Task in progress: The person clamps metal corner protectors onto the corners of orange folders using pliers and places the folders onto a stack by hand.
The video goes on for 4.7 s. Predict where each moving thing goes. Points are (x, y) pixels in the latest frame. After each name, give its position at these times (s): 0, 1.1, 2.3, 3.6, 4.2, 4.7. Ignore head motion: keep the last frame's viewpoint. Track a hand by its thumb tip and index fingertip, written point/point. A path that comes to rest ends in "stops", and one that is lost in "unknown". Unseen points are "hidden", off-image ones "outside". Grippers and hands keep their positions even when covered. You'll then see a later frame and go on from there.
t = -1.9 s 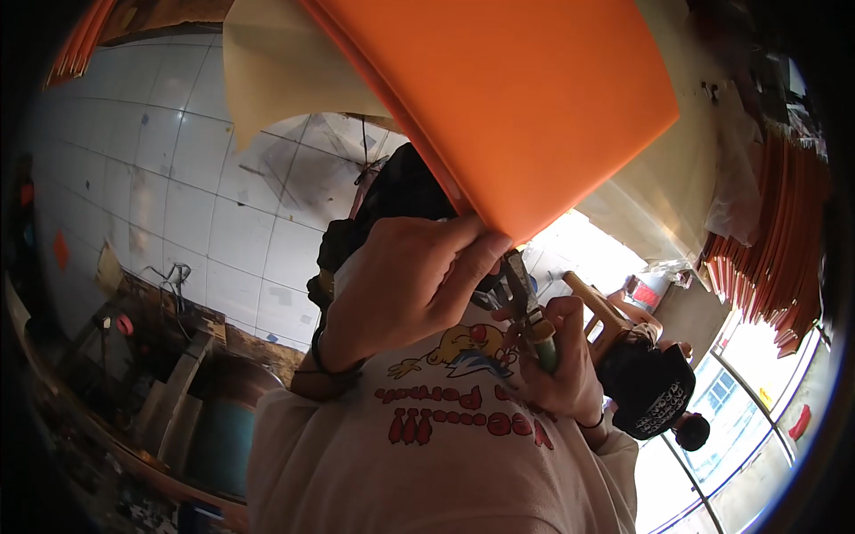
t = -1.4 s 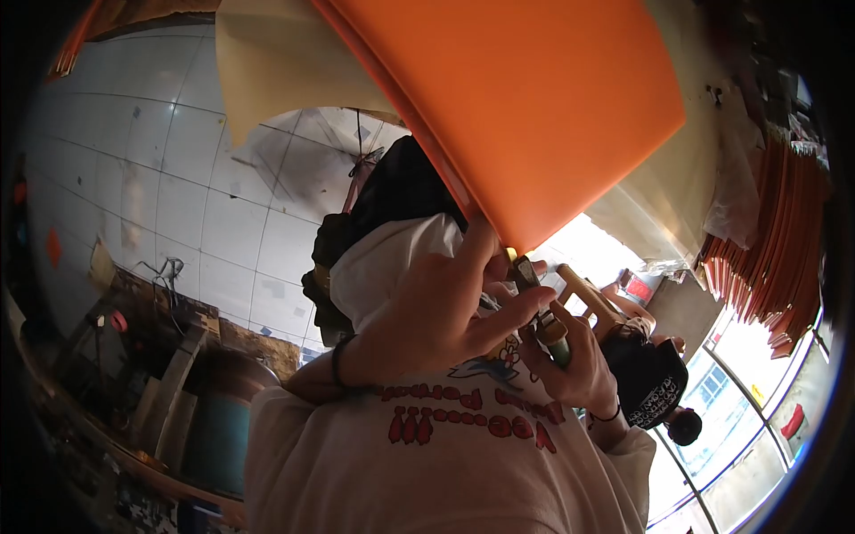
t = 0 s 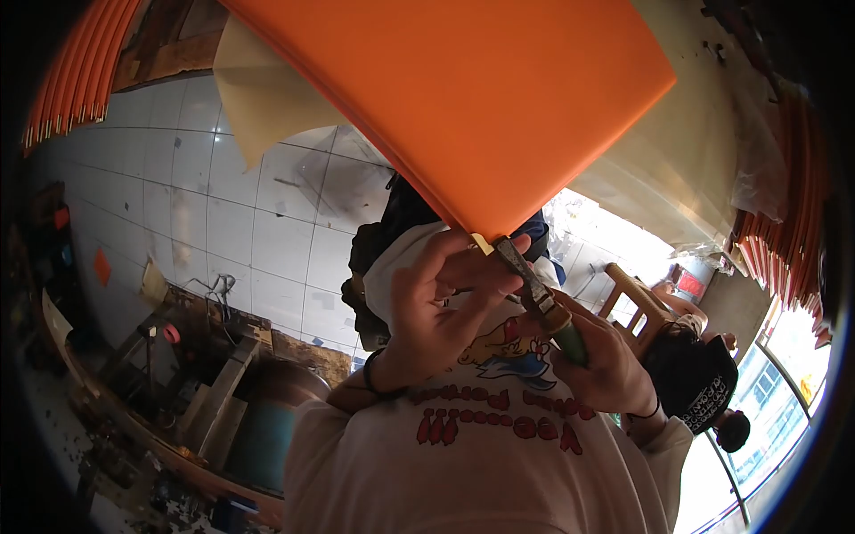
orange folder with gold corners: (454, 67) (455, 74) (467, 42) (442, 51) (444, 61) (492, 28)
left hand: (500, 279)/(480, 225) (498, 277)/(494, 229) (510, 276)/(517, 219) (521, 269)/(522, 212) (519, 265)/(519, 216) (457, 256)/(469, 213)
right hand: (559, 358)/(531, 309) (533, 343)/(536, 310) (567, 366)/(544, 327) (548, 351)/(543, 305) (533, 336)/(548, 325) (563, 377)/(547, 349)

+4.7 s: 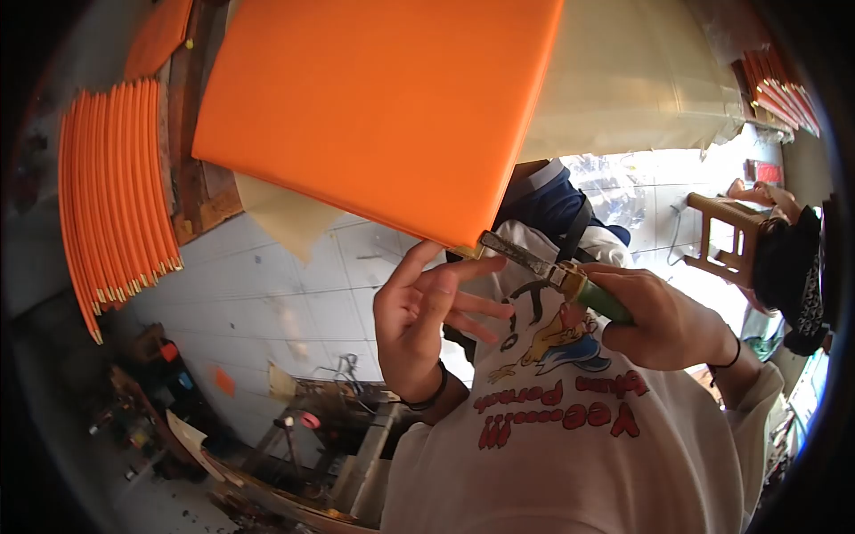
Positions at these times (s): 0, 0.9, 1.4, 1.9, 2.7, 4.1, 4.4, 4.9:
orange folder with gold corners: (374, 96) (353, 84) (392, 121) (386, 122) (346, 127) (332, 155) (314, 134) (347, 128)
pliers with green and yellow handles: (564, 280) (630, 235) (648, 196) (652, 221) (644, 211) (620, 171) (625, 167) (629, 207)
left hand: (438, 268)/(452, 229) (282, 169)/(294, 146) (436, 247)/(438, 189) (494, 161)/(522, 111) (438, 166)/(483, 132) (462, 181)/(521, 171) (441, 161)/(496, 156) (489, 170)/(548, 153)
right hand: (606, 335)/(576, 314) (635, 281)/(633, 274) (651, 254)/(635, 222) (648, 283)/(639, 259) (647, 286)/(633, 269) (589, 209)/(587, 202) (603, 206)/(601, 197) (622, 265)/(624, 262)

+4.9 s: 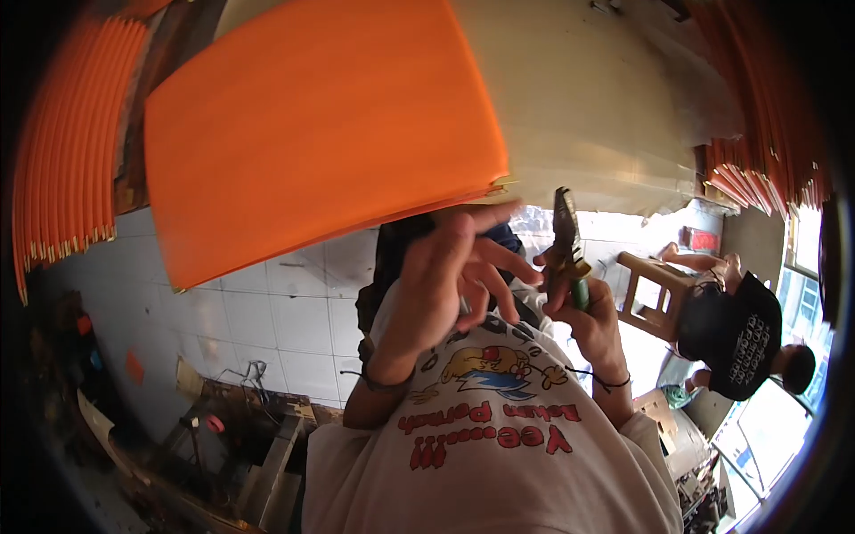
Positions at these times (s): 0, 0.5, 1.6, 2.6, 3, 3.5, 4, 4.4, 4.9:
orange folder with gold corners: (321, 133) (321, 133) (306, 124) (288, 119) (282, 120) (306, 112) (306, 112) (305, 111) (311, 117)
pliers with green and yellow handles: (568, 260) (555, 283) (555, 254) (556, 244) (547, 248) (552, 247) (560, 246) (560, 243) (576, 254)
left hand: (453, 209)/(506, 201) (480, 252)/(490, 233) (442, 198)/(462, 151) (487, 236)/(472, 136) (505, 228)/(494, 145) (273, 137)/(240, 107) (382, 205)/(343, 135) (341, 240)/(254, 162) (313, 232)/(265, 184)
right hand: (553, 312)/(555, 309) (543, 327)/(541, 321) (541, 306)/(540, 298) (541, 295)/(542, 289) (537, 292)/(535, 287) (539, 298)/(537, 293) (545, 295)/(541, 289) (544, 290)/(540, 283) (553, 305)/(554, 294)

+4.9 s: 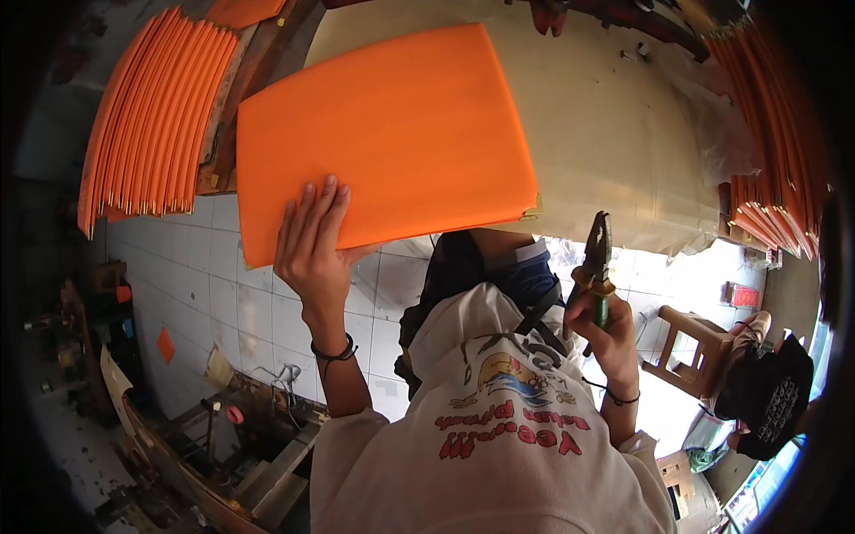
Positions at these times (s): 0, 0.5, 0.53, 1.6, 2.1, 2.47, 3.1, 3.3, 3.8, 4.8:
orange folder with gold corners: (385, 144) (382, 145) (382, 145) (382, 145) (382, 145) (382, 145) (383, 147) (385, 144) (387, 153) (406, 164)
pliers with green and yellow handles: (594, 278) (669, 183) (665, 172) (651, 126) (642, 121) stops
left hand: (377, 236)/(344, 190) (434, 103)/(407, 46) (438, 91)/(410, 39) (464, 102)/(449, 37) (518, 243)/(547, 194) (511, 227)/(521, 173) (491, 272)/(500, 276) (422, 207)/(501, 210) (479, 186)/(513, 189) (527, 204)/(539, 234)
right hand: (574, 326)/(574, 316) (669, 200)/(669, 190) (669, 192)/(667, 179) (659, 149)/(661, 131) (651, 157)/(655, 129) (593, 201)/(594, 177) (531, 200)/(526, 165) (532, 198)/(526, 164) (542, 221)/(535, 182) (644, 156)/(660, 149)

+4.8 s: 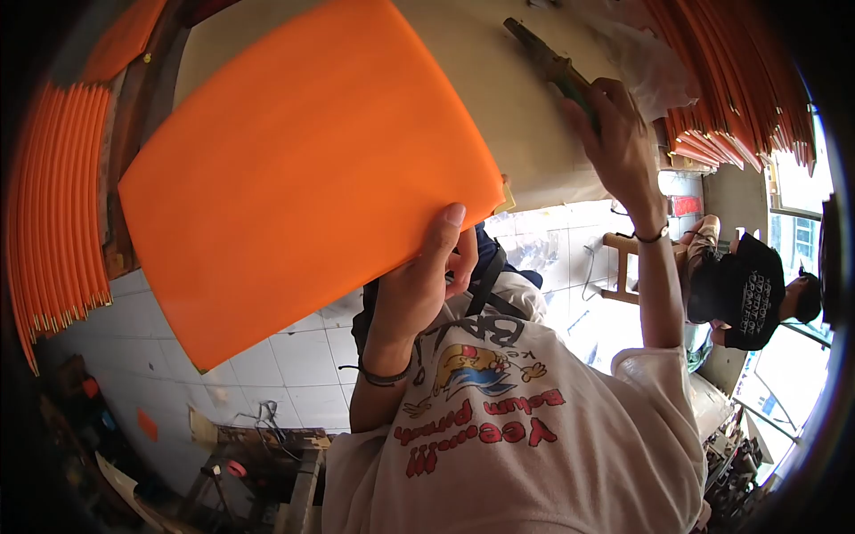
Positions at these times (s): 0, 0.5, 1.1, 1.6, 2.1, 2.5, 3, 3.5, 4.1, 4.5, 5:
pliers with green and yellow handles: (564, 75) (575, 238) (568, 247) (545, 250) (559, 234) (537, 258) (531, 255) (532, 259) (536, 264) stops
left hand: (454, 199)/(475, 228) (454, 212)/(469, 205) (453, 212)/(469, 209) (457, 187)/(487, 188) (454, 187)/(479, 167) (454, 191)/(468, 155) (454, 198)/(462, 161) (455, 201)/(467, 167) (451, 207)/(463, 174) stops
right hand: (574, 108)/(589, 97) (579, 289)/(580, 263) (563, 290)/(570, 255) (551, 288)/(543, 311) (553, 283)/(545, 278) (534, 309)/(520, 286) (527, 307)/(519, 293) (524, 311)/(515, 291) (532, 315)/(520, 298) (533, 318)/(518, 295) (535, 320)/(518, 290)

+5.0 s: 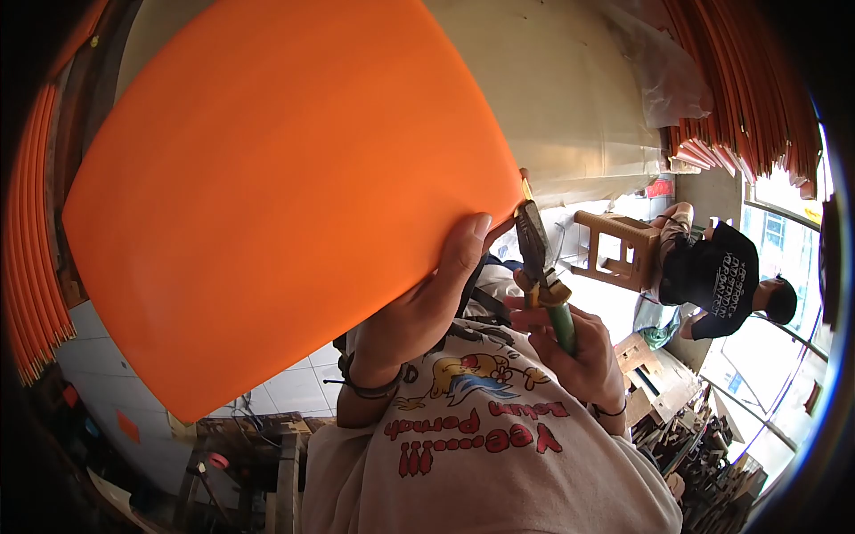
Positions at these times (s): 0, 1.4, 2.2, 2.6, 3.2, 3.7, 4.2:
left hand: (458, 226)/(466, 183) (456, 224)/(466, 181) (465, 217)/(474, 173) (471, 210)/(482, 165) (462, 220)/(468, 179) (459, 222)/(462, 175) (464, 217)/(476, 170)
right hand: (536, 337)/(520, 306) (545, 334)/(535, 286) (537, 309)/(532, 295) (549, 338)/(516, 301) (542, 347)/(510, 305) (544, 336)/(518, 302) (527, 320)/(521, 308)

